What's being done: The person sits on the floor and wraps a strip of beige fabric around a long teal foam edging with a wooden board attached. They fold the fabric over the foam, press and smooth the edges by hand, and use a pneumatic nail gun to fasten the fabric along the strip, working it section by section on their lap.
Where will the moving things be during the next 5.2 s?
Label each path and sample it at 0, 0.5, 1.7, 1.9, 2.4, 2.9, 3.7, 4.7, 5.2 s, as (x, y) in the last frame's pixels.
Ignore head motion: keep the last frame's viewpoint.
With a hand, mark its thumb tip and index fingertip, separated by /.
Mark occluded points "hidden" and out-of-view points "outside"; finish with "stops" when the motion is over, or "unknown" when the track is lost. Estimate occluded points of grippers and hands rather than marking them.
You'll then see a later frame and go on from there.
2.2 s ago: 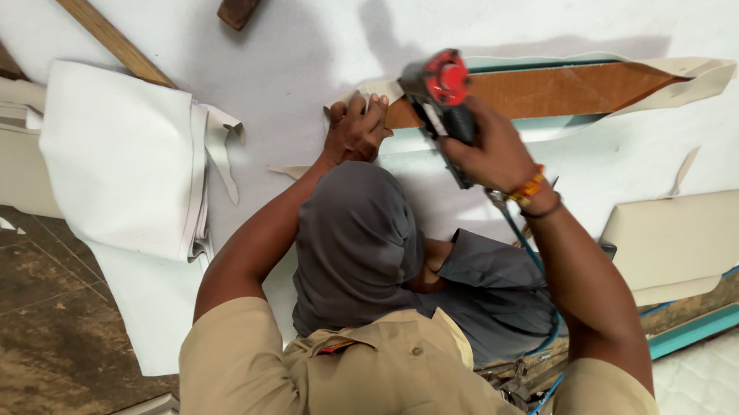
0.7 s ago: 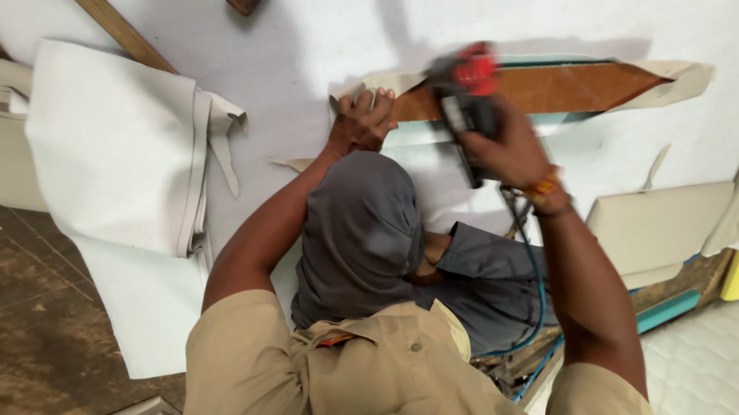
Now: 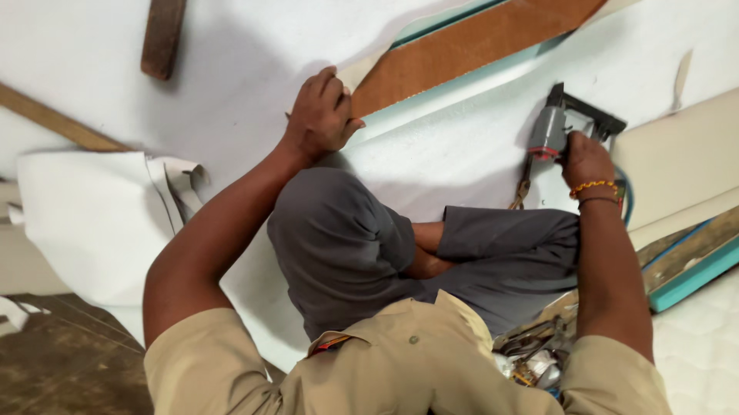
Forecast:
red and grey pneumatic nail gun: (570, 124) (580, 140) (580, 140) (580, 140) (580, 140) (580, 140) (573, 131) (441, 158) (443, 153)
wood-backed foam strip with beige fabric: (473, 44) (439, 60) (393, 78) (388, 79) (388, 70) (388, 73) (395, 69) (408, 95) (404, 92)
left hand: (361, 127)/(347, 100) (346, 113)/(337, 106) (373, 121)/(407, 87) (380, 124)/(410, 87) (395, 129)/(408, 80) (376, 118)/(410, 80) (381, 122)/(416, 73) (398, 113)/(426, 69) (388, 111)/(422, 68)
right hand: (559, 153)/(571, 139) (368, 143)/(367, 141) (398, 148)/(405, 162) (393, 148)/(396, 156) (380, 143)/(386, 145) (387, 141)/(389, 136) (543, 161)/(568, 135) (453, 175)/(450, 157) (455, 176)/(450, 150)

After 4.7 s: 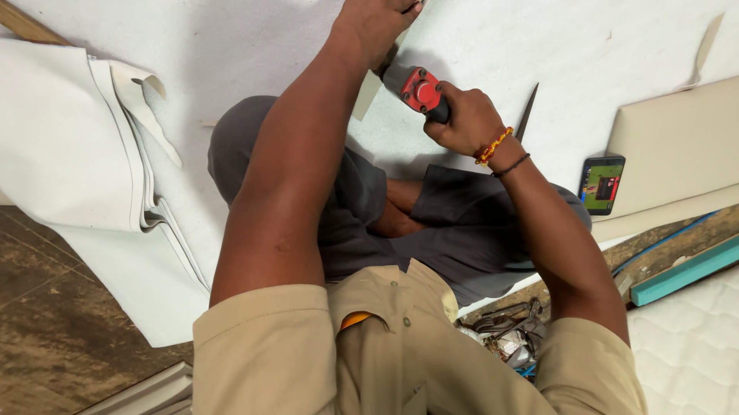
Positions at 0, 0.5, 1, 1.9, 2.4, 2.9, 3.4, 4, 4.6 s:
red and grey pneumatic nail gun: (419, 92) (423, 89) (597, 131) (521, 252) (512, 244) (540, 260) stops
wood-backed foam strip with beige fabric: (398, 29) (394, 25) outside outside outside outside outside (409, 7) (407, 23)
left hand: (387, 51)/outside (376, 46)/outside (363, 55)/(406, 3) outside outside (326, 14)/outside (282, 50)/outside (374, 40)/(426, 5) (380, 32)/(422, 13)
right hand: (435, 119)/(434, 99) (437, 122)/(435, 92) (580, 163)/(608, 140) (496, 252)/(513, 251) (485, 248)/(502, 243) (561, 221)/(571, 219) (401, 150)/(406, 146) (398, 43)/(392, 67) (399, 59)/(403, 87)

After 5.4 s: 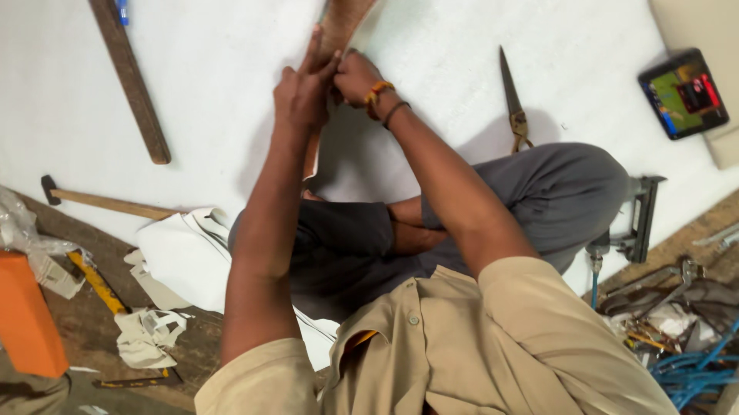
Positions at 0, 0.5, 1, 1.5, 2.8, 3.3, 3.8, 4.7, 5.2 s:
red and grey pneumatic nail gun: (632, 221) (632, 221) (632, 221) (624, 205) (362, 80) (676, 122) (623, 204) (622, 212) (622, 212)
wood-backed foam strip with beige fabric: (333, 58) (328, 50) (323, 42) (327, 43) (336, 60) (329, 47) (312, 42) (306, 32) (312, 20)
left hand: (329, 87)/(343, 47) (329, 96)/(329, 59) (325, 98)/(328, 56) (333, 91)/(337, 52) (348, 82)/(349, 40) (330, 84)/(335, 47) (315, 96)/(313, 56) (309, 101)/(306, 62) (314, 98)/(310, 53)
right hand: (328, 75)/(328, 90) (313, 66)/(322, 59) (676, 185)/(674, 203) (599, 222)/(618, 216) (397, 102)/(393, 79) (667, 162)/(703, 120) (570, 213)/(593, 207) (657, 143)/(679, 142) (422, 166)/(426, 151)

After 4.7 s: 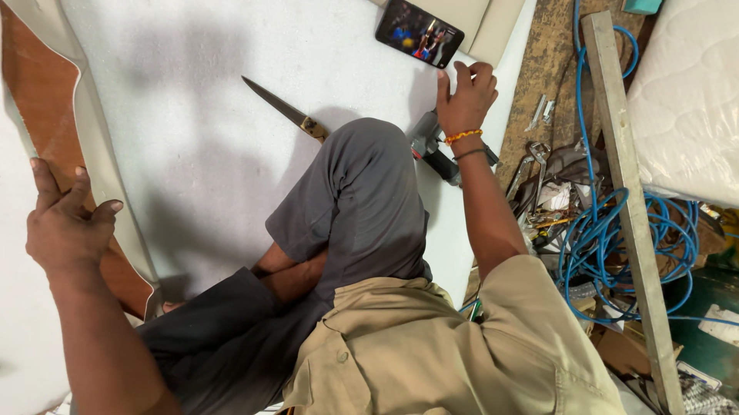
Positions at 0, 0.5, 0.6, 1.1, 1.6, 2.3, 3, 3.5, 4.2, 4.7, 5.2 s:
wood-backed foam strip with beige fabric: (67, 156) (60, 143) (57, 140) (91, 166) (97, 170) (93, 168) (104, 163) (105, 173) (101, 154) (95, 153) (87, 144)
left hand: (123, 213)/(90, 182) (122, 209)/(84, 173) (124, 207)/(77, 169) (132, 189)/(44, 167) (74, 178)/(82, 189) (108, 192)/(97, 189) (121, 180)/(96, 172) (125, 188)/(74, 156) (115, 183)/(71, 157) (131, 174)/(65, 153) (131, 191)/(83, 156)
right hand: (441, 73)/(455, 63) (229, 223)/(224, 207) (184, 239)/(183, 225) (98, 193)/(78, 168) (116, 189)/(95, 156) (117, 186)/(93, 156) (59, 160)/(105, 166) (84, 162)/(116, 170) (82, 150)/(108, 154) (83, 158)/(107, 164) (58, 157)/(75, 158)

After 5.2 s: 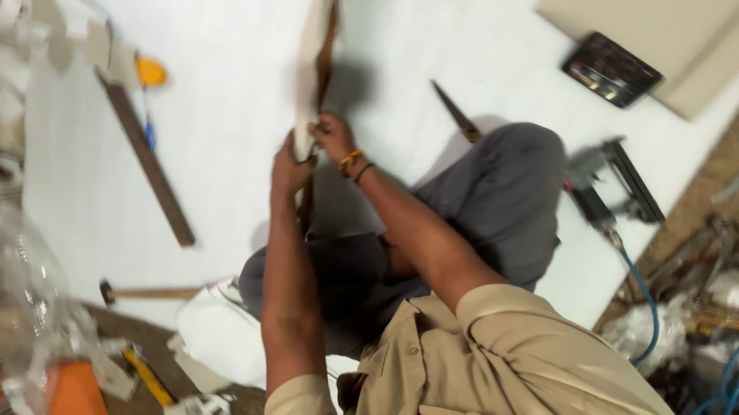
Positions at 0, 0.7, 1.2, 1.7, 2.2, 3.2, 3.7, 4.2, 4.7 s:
wood-backed foam strip with beige fabric: (308, 110) (282, 197) (319, 333) (400, 246) (412, 153) (368, 159) (369, 154) (381, 150) (385, 148)
left hand: (317, 152)/(299, 119) (337, 248)/(311, 193) (355, 371)/(358, 296) (422, 309)/(399, 261) (430, 248)/(399, 211) (345, 104)/(323, 75) (367, 113)/(329, 67) (382, 110)/(349, 57) (391, 114)/(354, 55)
right hand: (293, 112)/(300, 116) (381, 165)/(376, 156) (397, 388)/(395, 359) (463, 239)/(427, 192) (447, 37)/(403, 52) (333, 72)/(341, 74) (361, 67)/(373, 59) (352, 6)/(364, 49) (370, 5)/(376, 43)

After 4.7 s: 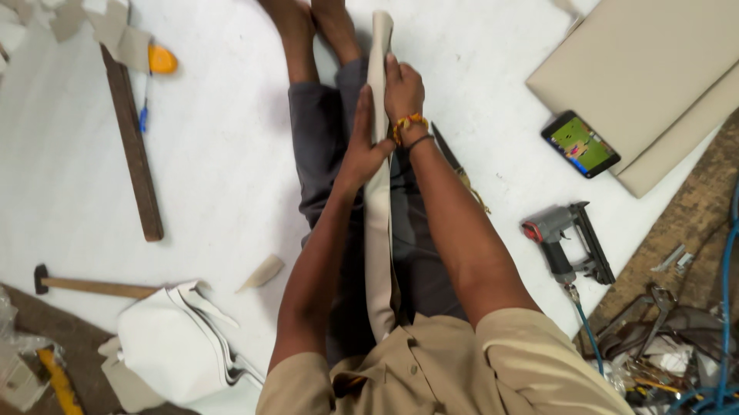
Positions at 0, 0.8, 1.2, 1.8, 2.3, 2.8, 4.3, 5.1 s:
red and grey pneumatic nail gun: (566, 242) (566, 242) (566, 242) (566, 242) (566, 242) (566, 242) (564, 240) (438, 146)
wood-backed foam strip with beige fabric: (379, 175) (398, 202) (379, 215) (379, 227) (378, 232) (359, 227) (364, 235) (367, 235)
left hand: (389, 146)/(365, 86) (423, 160)/(409, 90) (407, 169)/(397, 95) (401, 191)/(370, 137) (398, 195)/(394, 139) (381, 187)/(370, 124) (372, 181)/(378, 140) (377, 185)/(380, 154)
right hand: (388, 46)/(386, 80) (447, 52)/(430, 88) (439, 59)/(413, 89) (410, 116)/(391, 143) (412, 126)/(389, 146) (392, 120)/(376, 147) (534, 259)/(557, 253) (445, 176)/(441, 157)

